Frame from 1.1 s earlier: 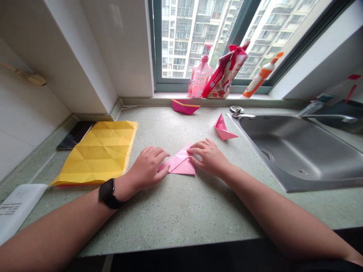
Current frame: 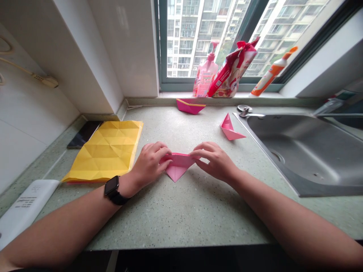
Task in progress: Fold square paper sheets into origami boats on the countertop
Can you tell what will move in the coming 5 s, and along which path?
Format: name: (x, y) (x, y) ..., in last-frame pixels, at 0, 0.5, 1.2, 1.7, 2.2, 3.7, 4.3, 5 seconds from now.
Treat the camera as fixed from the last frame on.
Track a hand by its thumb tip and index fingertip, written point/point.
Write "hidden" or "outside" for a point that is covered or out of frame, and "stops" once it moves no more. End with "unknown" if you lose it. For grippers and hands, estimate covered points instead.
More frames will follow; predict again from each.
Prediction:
light pink folded paper: (177, 165) (183, 165) (197, 147) (190, 150) (184, 154) (184, 164) (183, 167) (179, 171)
left hand: (169, 159)/(170, 158) (174, 160)/(177, 160) (181, 176)/(191, 159) (184, 171)/(178, 152) (174, 161)/(176, 147) (167, 164)/(181, 158) (175, 167)/(179, 164) (178, 179)/(180, 166)
right hand: (193, 158)/(189, 159) (199, 152)/(191, 151) (187, 157)/(187, 154) (188, 162)/(189, 157) (183, 164)/(183, 155) (198, 158)/(189, 159) (195, 164)/(188, 167) (190, 171)/(186, 172)

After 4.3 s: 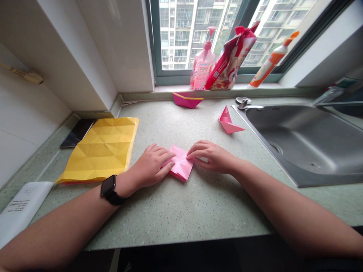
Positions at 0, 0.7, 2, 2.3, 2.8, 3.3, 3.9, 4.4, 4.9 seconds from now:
left hand: (172, 164)/(177, 160) (176, 176)/(178, 162) (180, 180)/(179, 163) (179, 180)/(179, 164) (179, 177)/(178, 164) (177, 175)/(179, 155) (175, 174)/(173, 153) (177, 173)/(169, 163) (177, 171)/(175, 168)
right hand: (193, 160)/(186, 163) (188, 167)/(185, 168) (191, 163)/(187, 164) (195, 167)/(194, 171) (194, 164)/(189, 164) (187, 163)/(182, 159) (188, 162)/(185, 158) (187, 160)/(180, 157) (187, 166)/(182, 167)

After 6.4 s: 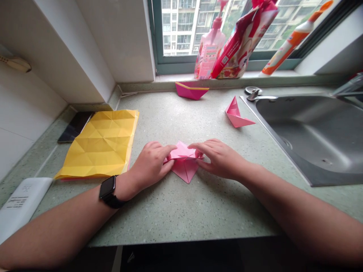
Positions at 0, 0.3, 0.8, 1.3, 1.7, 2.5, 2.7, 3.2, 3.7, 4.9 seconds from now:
left hand: (172, 159)/(177, 150) (175, 158)/(176, 158) (174, 155)/(174, 151) (177, 161)/(180, 159) (176, 162)/(186, 160) (175, 162)/(184, 154) (175, 161)/(186, 154) (176, 161)/(186, 156) (175, 162)/(186, 156) (174, 168)/(171, 169)
right hand: (194, 158)/(189, 153) (195, 155)/(193, 157) (191, 152)/(191, 153) (188, 151)/(189, 151) (189, 150)/(189, 149) (190, 159)/(183, 159) (192, 159)/(184, 158) (202, 149)/(198, 151) (195, 153)/(189, 153) (194, 158)/(187, 158)

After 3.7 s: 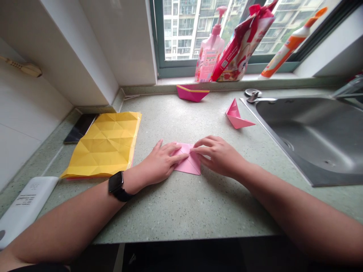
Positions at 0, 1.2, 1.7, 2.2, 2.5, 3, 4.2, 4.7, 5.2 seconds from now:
light pink folded paper: (188, 159) (186, 158) (186, 158) (186, 157) (186, 157) (187, 154) (182, 163) (183, 157) (182, 150)
left hand: (177, 162)/(188, 156) (176, 169)/(172, 169) (170, 173)/(165, 175) (174, 172)/(168, 170) (178, 166)/(176, 166) (178, 164)/(177, 165) (173, 152)/(179, 146) (181, 175)/(179, 162) (176, 159)/(178, 155)
right hand: (197, 153)/(190, 154) (195, 158)/(188, 158) (197, 158)/(188, 158) (197, 156)/(188, 157) (204, 155)/(188, 154) (205, 153)/(188, 148) (191, 163)/(182, 161) (200, 158)/(185, 156) (197, 154)/(190, 156)

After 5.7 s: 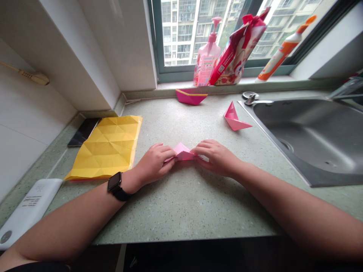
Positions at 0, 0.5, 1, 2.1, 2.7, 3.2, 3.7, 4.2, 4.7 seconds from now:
left hand: (176, 159)/(177, 161) (174, 154)/(177, 147) (176, 158)/(179, 157) (179, 167)/(184, 162) (178, 167)/(184, 162) (178, 167)/(184, 163) (178, 166)/(183, 162) (177, 167)/(180, 161) (172, 166)/(168, 167)
right hand: (194, 157)/(191, 158) (196, 155)/(186, 148) (194, 155)/(187, 156) (196, 161)/(185, 161) (207, 158)/(197, 161) (212, 155)/(203, 160) (195, 162)/(182, 162) (192, 165)/(182, 162) (192, 166)/(182, 163)

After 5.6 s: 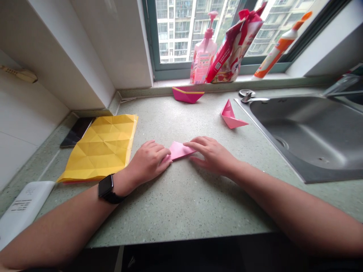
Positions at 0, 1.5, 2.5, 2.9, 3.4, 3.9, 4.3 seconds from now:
light pink folded paper: (179, 151) (180, 144) (180, 147) (182, 153) (182, 158) (185, 160) (182, 162)
left hand: (170, 158)/(168, 159) (171, 153)/(176, 147) (171, 154)/(176, 148) (170, 157)/(177, 154) (180, 165)/(183, 161) (178, 167)/(181, 168) (181, 167)/(183, 162)
right hand: (191, 156)/(182, 148) (190, 157)/(184, 155) (190, 160)/(185, 145) (191, 155)/(190, 155) (188, 159)/(187, 163) (189, 158)/(185, 155) (188, 161)/(186, 160)

